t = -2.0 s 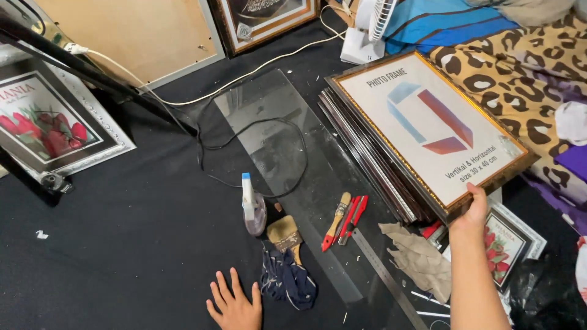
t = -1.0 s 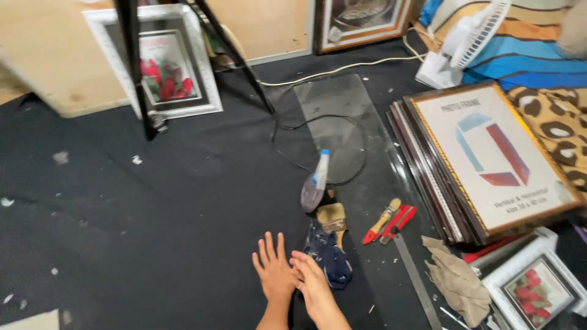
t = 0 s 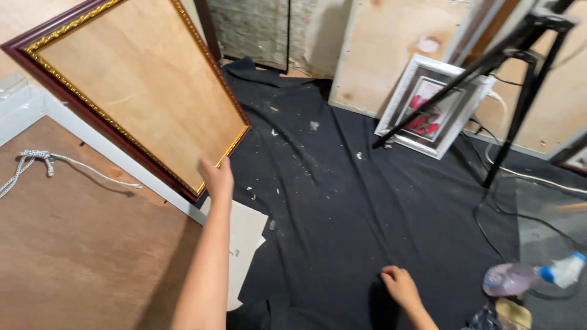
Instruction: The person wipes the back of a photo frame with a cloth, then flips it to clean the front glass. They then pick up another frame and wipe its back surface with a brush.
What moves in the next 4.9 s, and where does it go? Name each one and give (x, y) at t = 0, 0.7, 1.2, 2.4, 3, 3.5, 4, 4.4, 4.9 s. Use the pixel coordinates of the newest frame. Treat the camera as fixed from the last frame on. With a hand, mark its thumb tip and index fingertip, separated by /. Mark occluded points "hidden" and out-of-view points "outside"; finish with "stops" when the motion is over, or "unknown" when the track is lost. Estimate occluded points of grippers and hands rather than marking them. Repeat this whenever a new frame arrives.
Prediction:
maroon and gold picture frame: (138, 92) (146, 95) (172, 89) (371, 243) (369, 247) (376, 253) (381, 255) (382, 255) (376, 250)
navy blue cloth: (483, 320) (483, 320) (483, 320) (483, 320) (486, 326) outside outside stops
wide paintbrush with red-tipped handle: (514, 314) (514, 314) (514, 314) (514, 314) (514, 314) (514, 314) (505, 316) (483, 323) (464, 308)
left hand: (221, 158)/(204, 155) (146, 126)/(122, 140) (194, 120)/(188, 116) (344, 267)/(349, 265) (340, 279)/(330, 286) (351, 288)/(346, 296) (357, 292)/(353, 311) (350, 283)/(343, 306) (295, 247)/(283, 245)
right hand: (383, 273)/(382, 271) (283, 220)/(281, 221) (299, 216)/(289, 219) (475, 323)/outside outside/(481, 323) outside outside (496, 318)/(497, 320) (463, 314)/(460, 307)

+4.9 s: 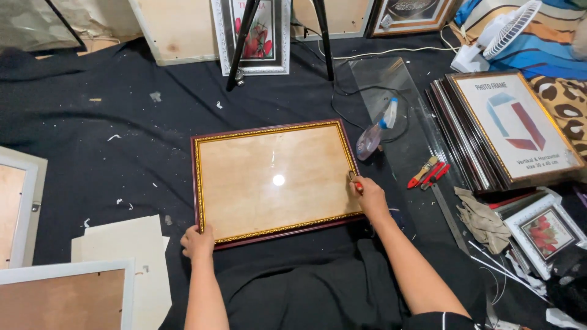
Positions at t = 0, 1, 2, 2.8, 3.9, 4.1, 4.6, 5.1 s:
wide paintbrush with red-tipped handle: (354, 183) (252, 220) (315, 185) (347, 155) (343, 122) (296, 132) (227, 146) (253, 127)
left hand: (208, 226)/(198, 230) (167, 230)/(190, 226) (183, 217)/(194, 221) (175, 207)/(189, 210) (184, 203)/(191, 207) stops
right hand: (355, 188)/(351, 185) (249, 217)/(253, 217) (312, 181)/(314, 182) (340, 153)/(342, 155) (338, 116)/(341, 122) (293, 129)/(297, 130) (232, 135)/(232, 137) (255, 134)/(252, 128)

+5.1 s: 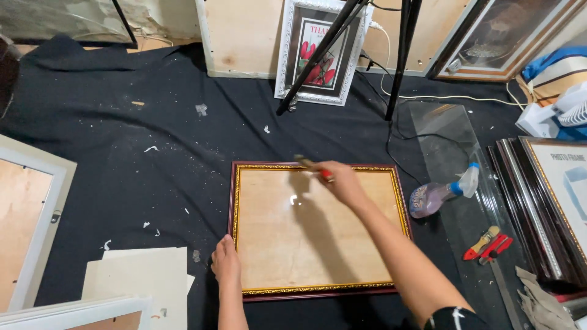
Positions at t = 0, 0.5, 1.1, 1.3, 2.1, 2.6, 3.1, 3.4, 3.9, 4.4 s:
wide paintbrush with red-tipped handle: (313, 167) (332, 180) (400, 179) (401, 173) (399, 184) (434, 280) (442, 281) (412, 277) (285, 281) (259, 281)
left hand: (224, 237)/(226, 239) (225, 238)/(228, 239) (225, 237)/(226, 238) (226, 237)/(226, 237) (228, 237)/(227, 238) (229, 242)/(230, 242) (234, 264)/(230, 261) (240, 273)/(235, 269) (218, 263)/(218, 259) (189, 261)/(193, 253)
right hand: (315, 177)/(313, 170) (339, 192)/(333, 180) (405, 177)/(399, 182) (405, 174)/(403, 171) (404, 177)/(404, 181) (432, 255)/(437, 264) (440, 276)/(440, 275) (403, 280)/(399, 271) (272, 285)/(275, 272) (267, 258)/(261, 258)

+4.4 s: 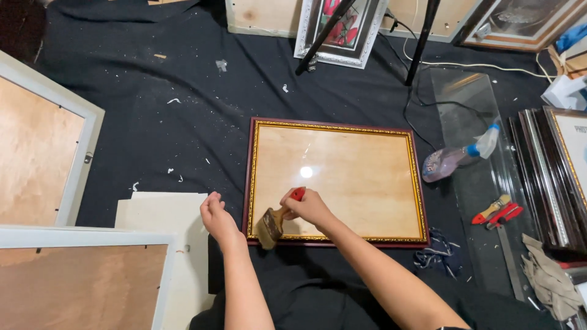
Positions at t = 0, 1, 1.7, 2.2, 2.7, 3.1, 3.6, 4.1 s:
wide paintbrush with red-tipped handle: (276, 221) (275, 124) (327, 119) (337, 122) (364, 119) (249, 107) (246, 129) (244, 163)
left hand: (212, 199)/(215, 194) (224, 187)/(227, 184) (228, 185)/(234, 182) (229, 186)/(234, 184) (229, 185)/(235, 183) (225, 187)/(232, 184) (204, 193)/(209, 186) (190, 197)/(196, 190)
right hand: (284, 202)/(278, 202) (288, 120)/(286, 120) (325, 108)/(331, 111) (350, 107)/(349, 110) (359, 115)/(366, 119) (249, 103)/(250, 106) (247, 139)/(245, 137) (243, 177)/(239, 172)

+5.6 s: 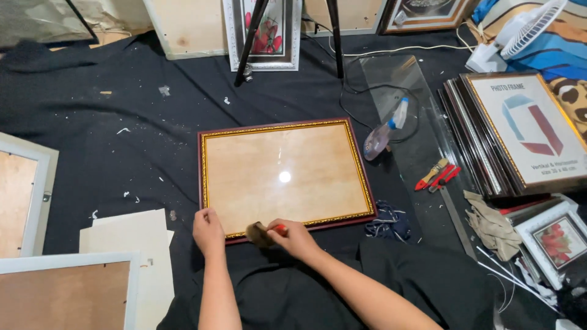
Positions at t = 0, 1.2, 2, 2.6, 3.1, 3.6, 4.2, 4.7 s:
wide paintbrush with red-tipped handle: (264, 234) (370, 164) (373, 177) (363, 174) (355, 110) (361, 124) (384, 194) (388, 217)
spray bottle with blue nozzle: (382, 136) (382, 136) (382, 136) (382, 136) (382, 136) (396, 141) (407, 146) (407, 146)
left hand: (208, 212)/(209, 213) (215, 205)/(196, 207) (259, 197)/(247, 187) (374, 189)/(366, 176) (357, 120)/(358, 112) (366, 134)/(368, 127) (381, 198)/(386, 191) (388, 227)/(397, 215)
right hand: (271, 232)/(269, 228) (369, 152)/(374, 161) (376, 168)/(378, 173) (375, 165)/(366, 163) (411, 147)/(393, 152) (407, 152)/(396, 155) (417, 155)/(414, 154) (414, 154)/(412, 153)

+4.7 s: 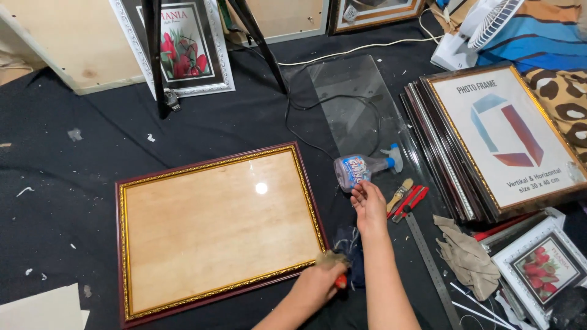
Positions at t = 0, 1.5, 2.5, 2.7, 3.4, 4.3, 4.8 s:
wide paintbrush with red-tipped handle: (334, 267) (134, 316) (94, 212) (87, 180) (140, 167) (168, 186) (256, 192)
left hand: (335, 279)/(344, 263) (133, 323)/(135, 313) (92, 213)/(94, 212) (89, 184)/(88, 182) (158, 158)/(152, 165) (163, 182)/(164, 185) (271, 197)/(269, 188)
right hand: (364, 183)/(362, 181) (344, 189)/(345, 189) (316, 204)/(312, 206) (314, 206)/(311, 208) (310, 202)/(307, 203) (315, 194)/(311, 193) (320, 192)/(316, 191)

